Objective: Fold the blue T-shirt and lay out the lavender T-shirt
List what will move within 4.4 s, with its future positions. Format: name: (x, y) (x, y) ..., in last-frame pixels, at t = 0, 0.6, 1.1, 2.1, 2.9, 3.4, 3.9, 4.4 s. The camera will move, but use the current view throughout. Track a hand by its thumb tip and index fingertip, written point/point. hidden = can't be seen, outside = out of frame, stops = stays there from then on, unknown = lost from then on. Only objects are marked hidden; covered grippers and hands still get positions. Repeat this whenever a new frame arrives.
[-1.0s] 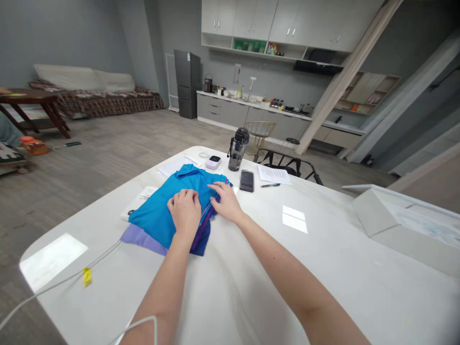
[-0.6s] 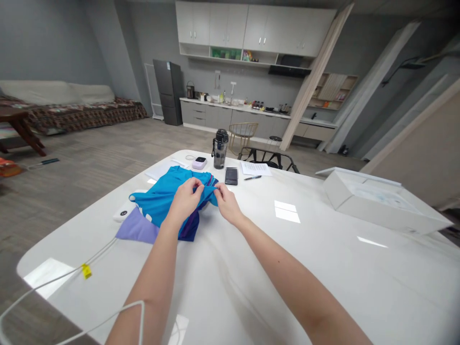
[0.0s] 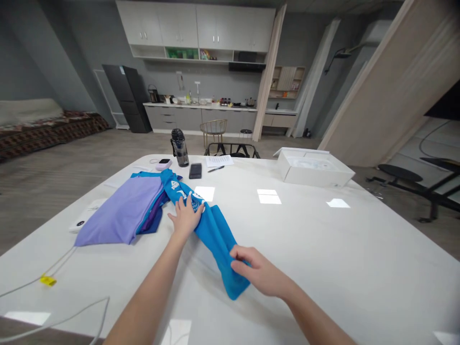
blue T-shirt: (208, 226) (237, 260) (245, 247) (246, 236) (246, 236) (246, 229) (248, 229) (248, 224)
left hand: (202, 204)/(190, 196) (234, 206)/(229, 197) (231, 196)/(230, 188) unknown
right hand: (232, 264)/(239, 269) (247, 254)/(249, 244) (251, 227)/(250, 225) (257, 184)/(254, 187) (259, 192)/(259, 196) (305, 204)/(307, 204) (261, 194)/(263, 190) (258, 186)/(263, 182)

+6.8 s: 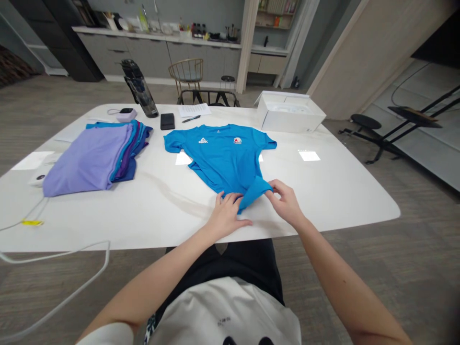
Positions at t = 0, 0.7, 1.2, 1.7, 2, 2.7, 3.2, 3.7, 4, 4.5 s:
blue T-shirt: (229, 161) (233, 165) (231, 170) (226, 181) (225, 184) (224, 189) (223, 183) (222, 179) (224, 179) (222, 175)
left hand: (250, 221)/(246, 201) (249, 213)/(254, 209) (189, 190)/(200, 180) (182, 244)/(186, 242) (198, 201)/(196, 191) (179, 153)/(172, 144) (173, 138)/(171, 136) (153, 134)/(148, 128) (186, 136)/(186, 132) (201, 131)/(195, 128)
right hand: (266, 191)/(264, 193) (269, 221)/(269, 221) (293, 219)/(288, 218) (277, 226)/(276, 225) (260, 204)/(262, 200) (251, 163)/(253, 158) (246, 140)/(249, 138) (259, 138)/(266, 137) (255, 136)/(262, 133) unknown

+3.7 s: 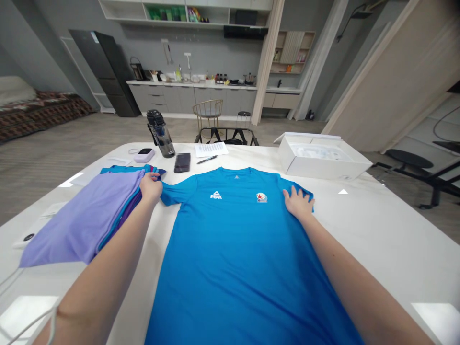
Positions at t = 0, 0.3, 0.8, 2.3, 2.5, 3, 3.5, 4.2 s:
blue T-shirt: (239, 247) (240, 245) (238, 234) (241, 259) (242, 264) (244, 264) (245, 269) (249, 282)
left hand: (163, 183)/(159, 176) (199, 186)/(199, 180) (217, 177)/(209, 171) (232, 226)/(229, 210) (224, 227)/(222, 211) (241, 264)/(239, 238) unknown

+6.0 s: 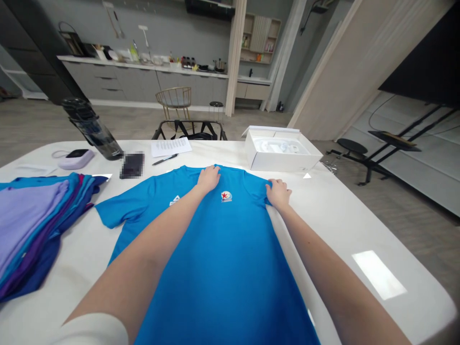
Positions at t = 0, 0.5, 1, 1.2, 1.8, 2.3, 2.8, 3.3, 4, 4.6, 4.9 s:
blue T-shirt: (208, 249) (210, 238) (201, 239) (189, 241) (183, 241) (185, 242) (188, 256) (185, 280) (182, 295) (158, 330) (150, 335)
left hand: (219, 174)/(220, 170) (224, 167)/(223, 166) (213, 162)/(213, 165) (205, 177)/(205, 182) (191, 172)/(193, 175) (188, 188)/(189, 178) (197, 196)/(197, 185) (197, 198)/(199, 188) (215, 246)/(220, 242) (206, 283)/(218, 272) (182, 319)/(201, 309)
right hand: (268, 184)/(268, 181) (270, 182)/(272, 184) (209, 167)/(209, 169) (227, 170)/(218, 166) (224, 158)/(223, 160) (217, 165)/(218, 162) (211, 192)/(214, 183) (216, 246)/(215, 233) (268, 291)/(274, 294) outside outside

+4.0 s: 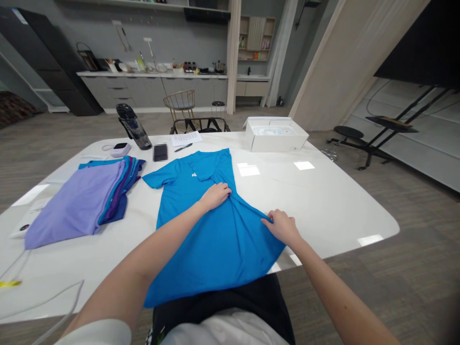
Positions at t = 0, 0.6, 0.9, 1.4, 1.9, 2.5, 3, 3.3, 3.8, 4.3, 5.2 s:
blue T-shirt: (208, 222) (200, 225) (197, 222) (197, 221) (197, 225) (198, 223) (200, 222) (201, 218) (197, 208) (194, 198) (214, 202)
left hand: (227, 195)/(230, 194) (224, 211)/(230, 207) (212, 225)/(222, 222) (215, 273)/(221, 271) (214, 282)/(220, 277) (223, 293)/(224, 284) (176, 192)/(177, 187) (155, 175)/(156, 174) (153, 174)/(150, 175) (157, 162)/(157, 168) (202, 157)/(202, 155)
right hand: (264, 218)/(269, 221) (245, 247)/(244, 245) (213, 271)/(211, 262) (244, 289)/(242, 265) (262, 275)/(252, 271) (249, 276)/(254, 278) (215, 204)/(216, 205) (198, 175)/(198, 177) (181, 159)/(178, 156) (182, 155)/(180, 155) (223, 165)/(230, 167)

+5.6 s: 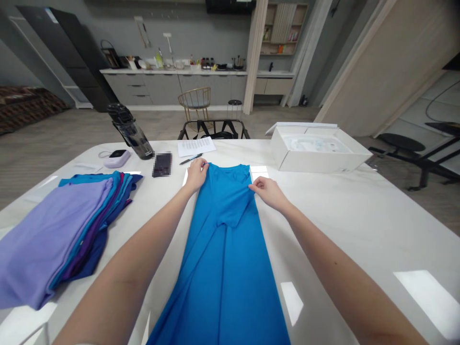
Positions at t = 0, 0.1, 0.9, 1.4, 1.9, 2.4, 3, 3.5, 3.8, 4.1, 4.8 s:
blue T-shirt: (224, 247) (225, 249) (225, 280) (226, 310) (224, 320) (223, 317) (226, 332) (232, 330) (230, 325) (230, 325) (227, 261)
left hand: (207, 165)/(208, 166) (205, 166)/(206, 167) (219, 215)/(220, 201) (202, 285)/(199, 275) outside outside outside outside outside outside (200, 303)/(203, 281)
right hand: (249, 185)/(253, 189) (250, 179)/(254, 182) (233, 216)/(233, 209) (216, 262)/(212, 258) (199, 293)/(192, 287) (193, 312)/(186, 304) (235, 316)/(222, 313) outside/(231, 342) outside outside (270, 278)/(268, 271)

